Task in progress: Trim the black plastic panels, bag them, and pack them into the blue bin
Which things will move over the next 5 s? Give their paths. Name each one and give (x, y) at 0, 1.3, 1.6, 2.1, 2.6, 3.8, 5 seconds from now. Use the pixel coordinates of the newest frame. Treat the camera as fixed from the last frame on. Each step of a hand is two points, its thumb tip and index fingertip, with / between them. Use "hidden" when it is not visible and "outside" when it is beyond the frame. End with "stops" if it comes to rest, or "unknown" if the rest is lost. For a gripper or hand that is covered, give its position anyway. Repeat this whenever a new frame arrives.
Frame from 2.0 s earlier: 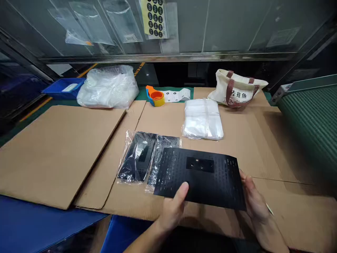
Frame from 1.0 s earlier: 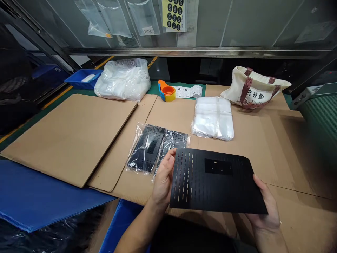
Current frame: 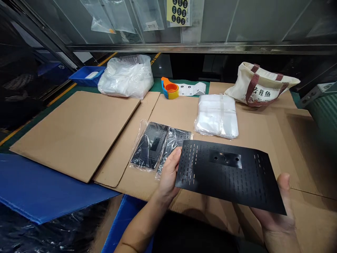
black perforated plastic panel: (227, 174) (218, 165) (218, 165) (223, 166) (225, 167) (260, 157) (234, 151)
left hand: (182, 149)/(185, 150) (184, 163)/(177, 141) (186, 170)/(175, 147) (192, 184)/(177, 149) (186, 151)/(190, 139) (208, 123)/(209, 125) (213, 123)/(208, 125)
right hand: (283, 170)/(256, 163) (237, 179)/(272, 159) (237, 182)/(278, 158) (239, 175)/(263, 156) (243, 183)/(237, 179) (268, 178)/(268, 167) (238, 171)/(235, 165)

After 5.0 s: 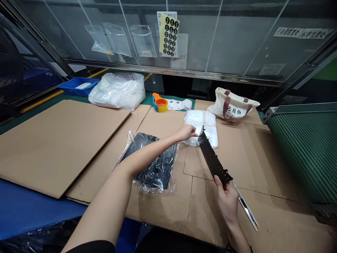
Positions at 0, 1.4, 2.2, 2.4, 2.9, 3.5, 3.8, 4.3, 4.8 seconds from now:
black perforated plastic panel: (213, 160) (212, 159) (198, 167) (205, 167) (208, 167) (201, 164) (200, 163) (202, 160) (192, 167)
clear plastic bag: hidden hidden (196, 127) (197, 128) (197, 131) (193, 134) (195, 140) (200, 158) (192, 167)
left hand: (196, 136)/(193, 137) (198, 133)/(195, 134) (191, 124)/(183, 131) (196, 134)/(191, 140) (206, 143)/(202, 143) (205, 147)/(201, 148) (208, 154)/(203, 154) (217, 176)/(210, 176) (182, 170)/(185, 157)
right hand: (216, 178)/(214, 173) (215, 175)/(213, 175) (219, 179)/(216, 172) (218, 180)/(217, 173) (213, 179)/(213, 172) (202, 180)/(203, 170) (199, 178)/(202, 168) (206, 176)/(206, 179) (205, 184)/(206, 171)

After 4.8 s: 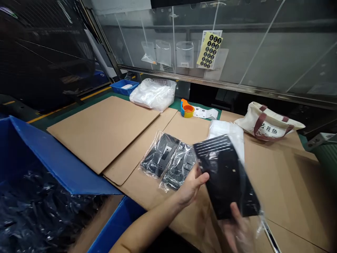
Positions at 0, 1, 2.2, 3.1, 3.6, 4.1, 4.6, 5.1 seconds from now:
black perforated plastic panel: (226, 177) (178, 167) (198, 178) (192, 158) stops
black perforated plastic panel: hidden hidden hidden hidden hidden hidden outside (235, 178)
clear plastic bag: (226, 177) (178, 169) (198, 178) (192, 158) stops
black panel in clear bag: (179, 167) hidden (198, 186) hidden hidden hidden hidden hidden
left hand: (212, 177)/(213, 165) (179, 158)/(176, 147) (186, 186)/(188, 173) unknown
right hand: (231, 200)/(230, 186) (211, 204)/(208, 205) unknown

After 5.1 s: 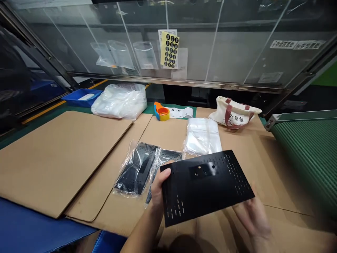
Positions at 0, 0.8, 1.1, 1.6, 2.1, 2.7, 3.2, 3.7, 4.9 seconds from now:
black perforated plastic panel: (205, 186) (216, 170) (217, 171) (222, 193) (219, 191) (220, 190) (222, 190) (223, 190) (214, 180)
left hand: (171, 168)/(176, 169) (170, 161)/(178, 162) (174, 163)/(180, 163) (178, 190)/(183, 195) (175, 183)/(178, 186) (178, 177)/(186, 188) (179, 173)/(186, 173) (177, 171)/(179, 170) (179, 182)/(168, 162)
right hand: (248, 183)/(235, 181) (246, 171)/(235, 170) (246, 171)/(234, 172) (267, 191)/(258, 187) (271, 192)/(252, 189) (275, 189)/(249, 176) (282, 194)/(251, 177) (282, 204)/(245, 190) (231, 200)/(257, 172)

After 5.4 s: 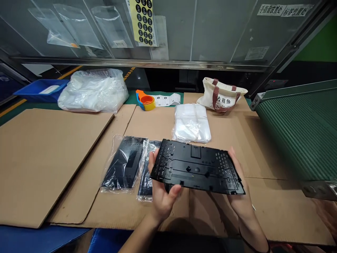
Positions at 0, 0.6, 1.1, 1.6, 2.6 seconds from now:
black perforated plastic panel: (197, 167) (234, 144) (250, 157) (215, 151) (212, 151)
left hand: (176, 183)/(150, 154) (185, 127)/(191, 115) (192, 128)/(191, 133) (190, 132)/(188, 134) (185, 111)/(183, 112)
right hand: (217, 175)/(229, 151) (241, 162)/(236, 161) (254, 174)/(251, 176) (219, 173)/(215, 172) (215, 175)/(213, 180)

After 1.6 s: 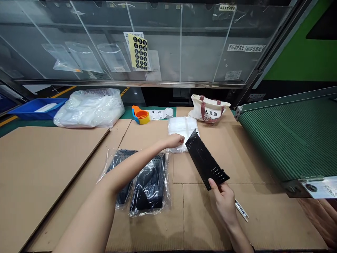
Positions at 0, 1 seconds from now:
left hand: (183, 143)/(181, 145) (177, 124)/(175, 125)
right hand: (209, 180)/(207, 180) (206, 182)/(206, 189)

